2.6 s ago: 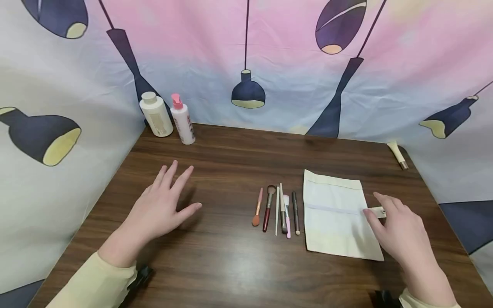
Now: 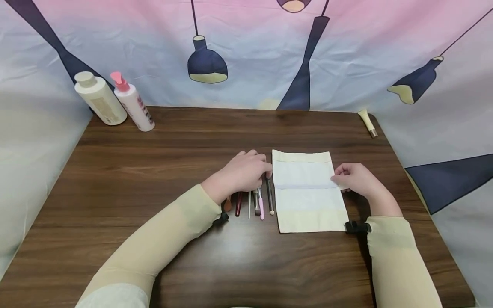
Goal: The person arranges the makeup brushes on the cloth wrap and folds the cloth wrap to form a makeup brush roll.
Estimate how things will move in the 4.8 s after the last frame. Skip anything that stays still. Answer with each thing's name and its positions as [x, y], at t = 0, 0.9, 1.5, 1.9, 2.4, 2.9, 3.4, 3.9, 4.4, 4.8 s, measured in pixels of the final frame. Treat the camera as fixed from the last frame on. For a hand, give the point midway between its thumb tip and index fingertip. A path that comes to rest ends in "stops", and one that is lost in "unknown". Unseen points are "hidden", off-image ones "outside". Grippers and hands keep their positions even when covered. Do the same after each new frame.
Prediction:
dark slim makeup brush: [270, 195] [273, 203] [270, 196] [270, 188] [276, 171] [293, 165] [285, 149] [282, 150] [313, 164] [316, 169]
cream cloth brush wrap: [307, 191] [308, 190] [309, 190] [308, 190] [304, 199] stops
left hand: [258, 178] [262, 193] [257, 183] [262, 181] [264, 158] [274, 168] [276, 156] [288, 153] [311, 161] [316, 159]

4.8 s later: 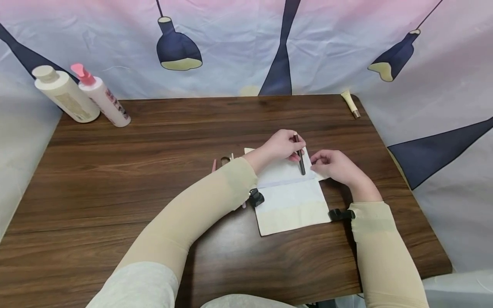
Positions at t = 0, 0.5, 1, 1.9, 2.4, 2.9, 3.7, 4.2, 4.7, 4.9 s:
dark slim makeup brush: [300, 155] [303, 158] [310, 171] [313, 184] [313, 189] stops
orange-pink makeup brush: [214, 167] [214, 167] [214, 167] [214, 167] [214, 167] [212, 172] [208, 181] [205, 176] [196, 172] [192, 163]
left hand: [298, 145] [296, 144] [299, 152] [306, 171] [307, 165] [274, 145] [201, 173] [195, 188] [185, 175] [186, 160]

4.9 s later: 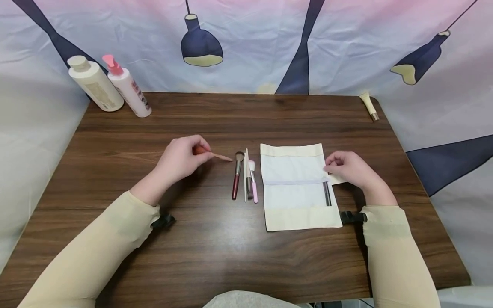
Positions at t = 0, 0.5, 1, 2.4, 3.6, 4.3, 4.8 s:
orange-pink makeup brush: [213, 155] [241, 139] [280, 148] [296, 160] [301, 182] [302, 188] [301, 187]
left hand: [204, 153] [232, 133] [272, 137] [292, 148] [297, 165] [297, 172] [261, 149]

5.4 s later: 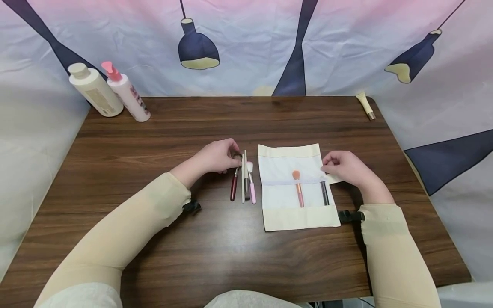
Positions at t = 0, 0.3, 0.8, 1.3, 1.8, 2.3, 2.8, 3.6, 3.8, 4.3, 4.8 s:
red-handled makeup brush: [235, 178] [232, 180] [229, 181] [245, 168] [263, 161] [266, 156] [270, 171] [273, 188] stops
left hand: [233, 157] [231, 161] [228, 161] [245, 145] [258, 139] [262, 136] [268, 150] [272, 172] [271, 167] [241, 152] [235, 158]

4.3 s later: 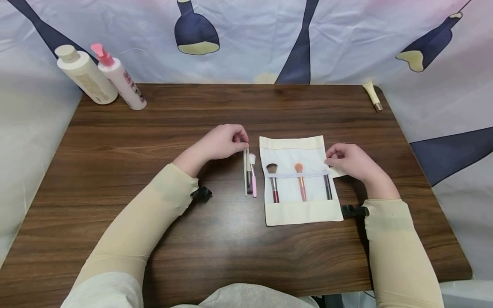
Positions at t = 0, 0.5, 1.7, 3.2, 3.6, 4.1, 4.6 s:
thin cream makeup brush: [245, 172] [245, 173] [215, 172] [227, 158] [259, 152] [284, 145] [309, 142]
left hand: [241, 144] [235, 151] [223, 161] [236, 145] [267, 130] [287, 123] [304, 120]

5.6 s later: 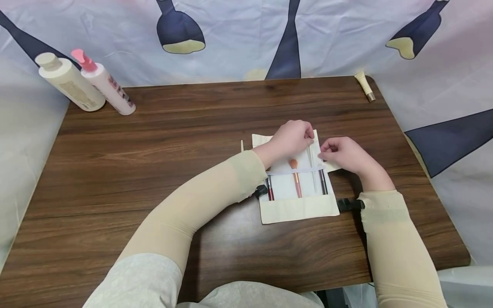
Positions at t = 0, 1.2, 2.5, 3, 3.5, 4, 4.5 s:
thin cream makeup brush: [312, 166] [313, 176] stops
beige makeup brush with brown bristles: [240, 170] [240, 170] [226, 177] [222, 184] [230, 177] [268, 159] [292, 152]
left hand: [307, 139] [282, 141] [220, 173] [216, 190] [232, 179] [268, 153] [293, 133]

